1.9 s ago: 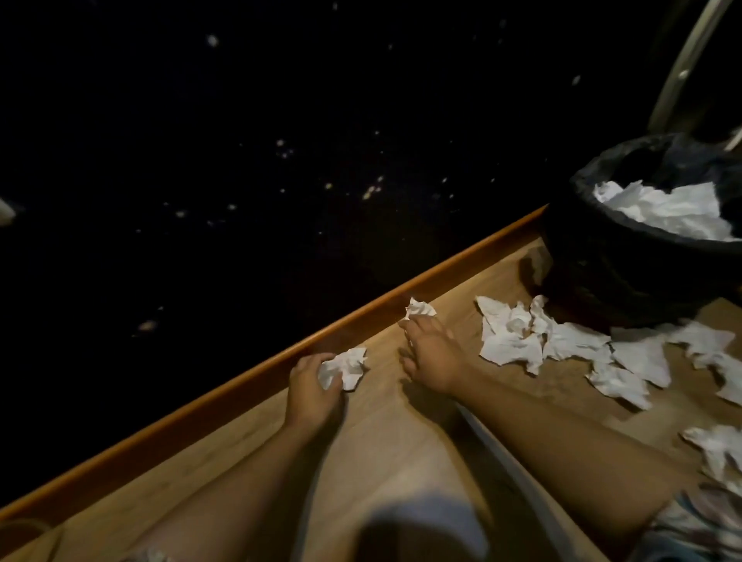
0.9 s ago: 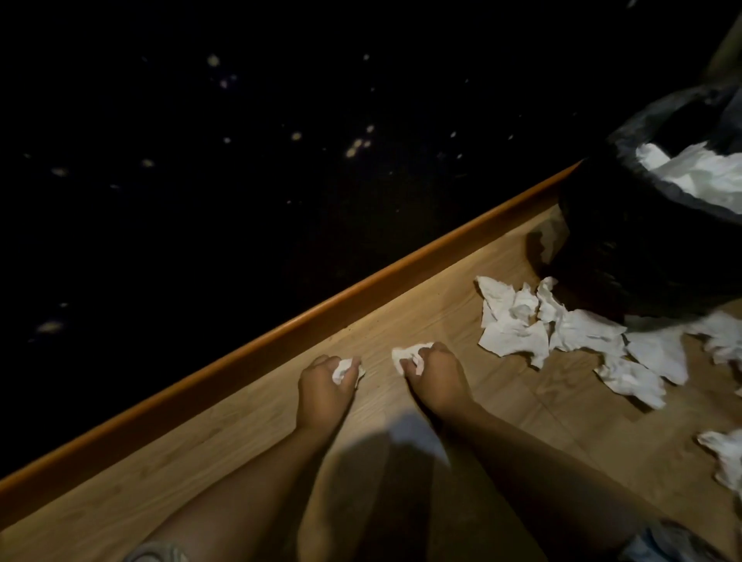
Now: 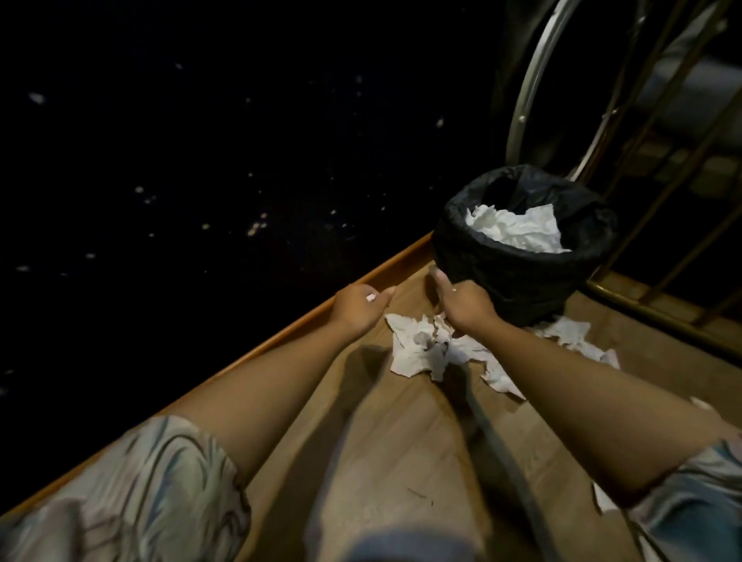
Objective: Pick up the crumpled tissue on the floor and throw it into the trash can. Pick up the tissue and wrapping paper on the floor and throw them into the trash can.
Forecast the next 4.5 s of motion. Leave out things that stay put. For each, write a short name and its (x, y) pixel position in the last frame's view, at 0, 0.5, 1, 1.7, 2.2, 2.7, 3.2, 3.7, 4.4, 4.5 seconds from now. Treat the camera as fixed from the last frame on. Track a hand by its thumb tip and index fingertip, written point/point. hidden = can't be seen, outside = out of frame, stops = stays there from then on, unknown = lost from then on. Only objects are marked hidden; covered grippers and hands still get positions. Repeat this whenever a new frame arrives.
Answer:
crumpled white tissue: (415, 359) (430, 360) (408, 378) (434, 231) hidden hidden hidden hidden hidden hidden
crumpled white tissue: (466, 349) (474, 338) (473, 359) (546, 221) hidden hidden hidden hidden hidden hidden
crumpled white tissue: hidden (694, 478) (694, 478) (694, 478) (694, 478) (694, 478) (694, 478) (694, 478) (683, 493) (667, 509)
small crumpled white tissue: hidden hidden hidden hidden hidden hidden hidden outside (726, 540) outside
crumpled white tissue: hidden hidden (613, 473) (613, 473) (613, 473) (613, 473) (617, 485) (581, 501) hidden hidden
crumpled white tissue: hidden hidden (691, 523) (691, 523) (691, 523) (691, 523) (690, 546) (663, 539) hidden hidden
left hand: (391, 285)/(385, 309) (431, 377)/(431, 357) (424, 376)/(408, 386) (453, 242)/(458, 233) (549, 158)/(503, 164) (548, 275)/(530, 268) (634, 473)/(650, 467) (619, 506)/(611, 513) (685, 523)/(681, 503) (677, 540)/(667, 524)
right hand: (435, 272)/(437, 310) (460, 359)/(452, 343) (455, 365)/(464, 370) (514, 227)/(518, 223) (561, 176)/(587, 170) (669, 297)/(664, 292) (708, 501)/(706, 504) (661, 538)/(662, 528) (708, 524)/(717, 533) (720, 538)/(739, 561)

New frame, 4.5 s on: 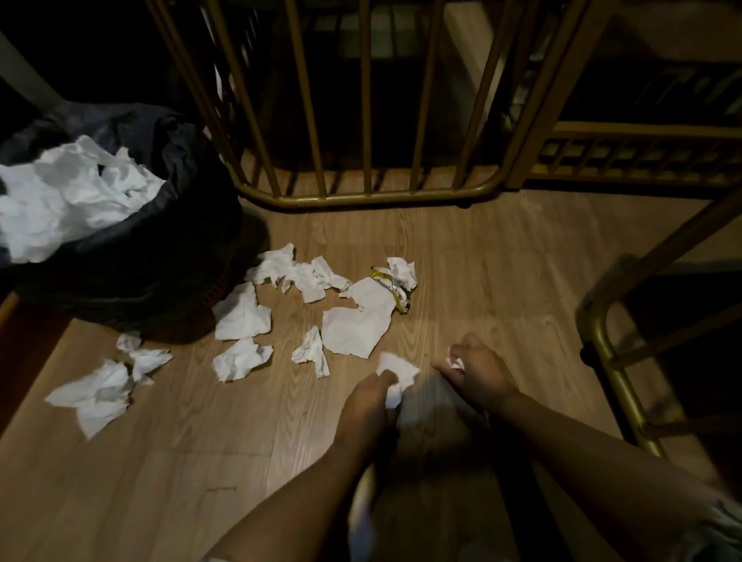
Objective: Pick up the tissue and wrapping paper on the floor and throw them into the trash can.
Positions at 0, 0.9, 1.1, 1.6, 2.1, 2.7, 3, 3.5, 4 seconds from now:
crumpled white tissue: (241, 359) (241, 359) (241, 359) (241, 359) (271, 373) (232, 363) (162, 234) outside hidden
small crumpled white tissue: (311, 351) (321, 376) (316, 400) (295, 366) hidden hidden hidden hidden hidden
large flat white tissue: (357, 319) (358, 338) (370, 363) (399, 298) (395, 330) (311, 339) (248, 266) (118, 147) hidden
yellow and silver wrapper: (392, 289) (392, 289) (392, 289) (386, 277) (378, 316) (326, 297) (281, 222) (126, 95) (113, 153)
left hand: (408, 395)/(402, 384) (329, 384)/(320, 366) (330, 392)/(323, 394) (309, 359)/(302, 349) (281, 381)/(264, 374) (245, 349)/(254, 362) (174, 212)/(187, 215) outside (111, 185)/(99, 164)
right hand: (435, 363)/(451, 369) (354, 355)/(363, 309) (356, 357)/(369, 344) (400, 282)/(396, 268) (392, 316)/(383, 287) (299, 293)/(311, 318) (242, 201)/(243, 196) (113, 46)/(97, 93) (74, 144)/(100, 156)

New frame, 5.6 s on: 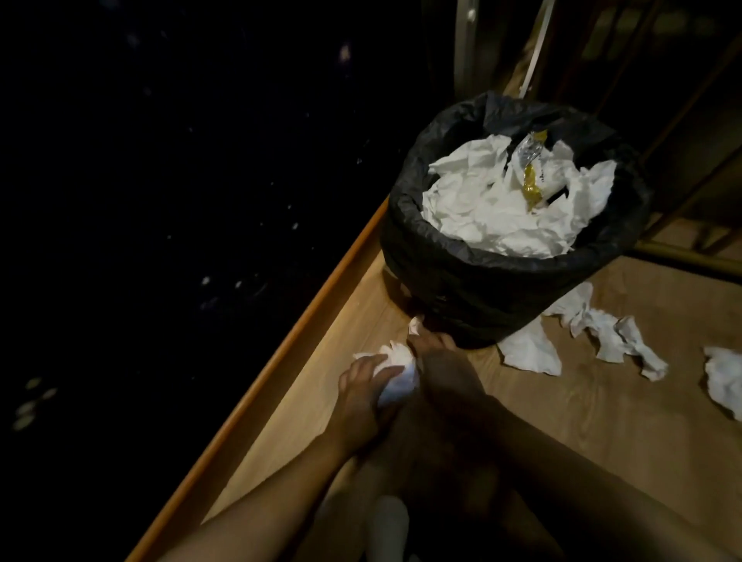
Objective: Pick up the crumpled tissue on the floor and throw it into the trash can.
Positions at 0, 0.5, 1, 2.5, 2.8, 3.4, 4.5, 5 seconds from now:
crumpled white tissue: (392, 369) (392, 319) (396, 333) outside hidden hidden hidden hidden
small crumpled white tissue: (415, 328) (470, 370) hidden hidden hidden hidden hidden hidden
flat white tissue: (530, 349) (530, 349) (517, 347) outside outside hidden hidden hidden
crumpled white tissue: (572, 304) (572, 304) (572, 304) (572, 304) (572, 304) (572, 304) (579, 320) (619, 343)
crumpled white tissue: (604, 334) (604, 334) (604, 334) (604, 334) (604, 334) (604, 334) (608, 343) (684, 376)
twisted white tissue: (641, 348) (641, 348) (641, 348) (641, 348) (641, 348) (659, 381) hidden hidden
crumpled white tissue: (725, 379) (725, 379) (725, 379) (725, 379) (725, 379) (702, 385) hidden hidden
left hand: (408, 398)/(403, 363) (406, 311)/(396, 315) (404, 323)/(402, 315) outside (699, 302)/(730, 275) (674, 414)/(672, 383) (589, 348)/(572, 299) (647, 359)/(619, 354)
right hand: (397, 370)/(411, 330) (439, 373)/(454, 370) (522, 363)/(526, 333) outside outside (705, 378)/(702, 370) (621, 361)/(617, 334) (682, 377)/(687, 385)

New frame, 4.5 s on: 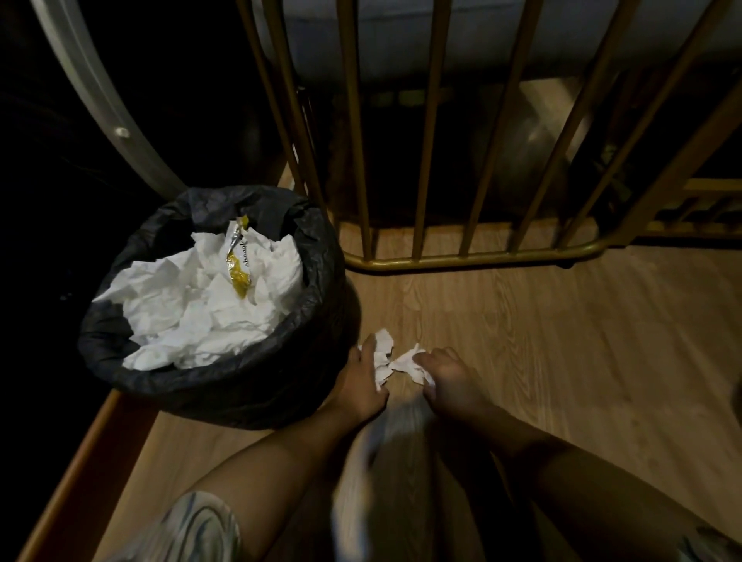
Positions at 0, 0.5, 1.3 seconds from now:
crumpled white tissue: (381, 353) (400, 371) (126, 191)
crumpled white tissue: (410, 365) (460, 377) (287, 191)
left hand: (393, 379)/(371, 335) (421, 379)/(403, 382) (176, 173)/(142, 197)
right hand: (422, 380)/(414, 353) (460, 379)/(460, 386) (231, 168)/(254, 187)

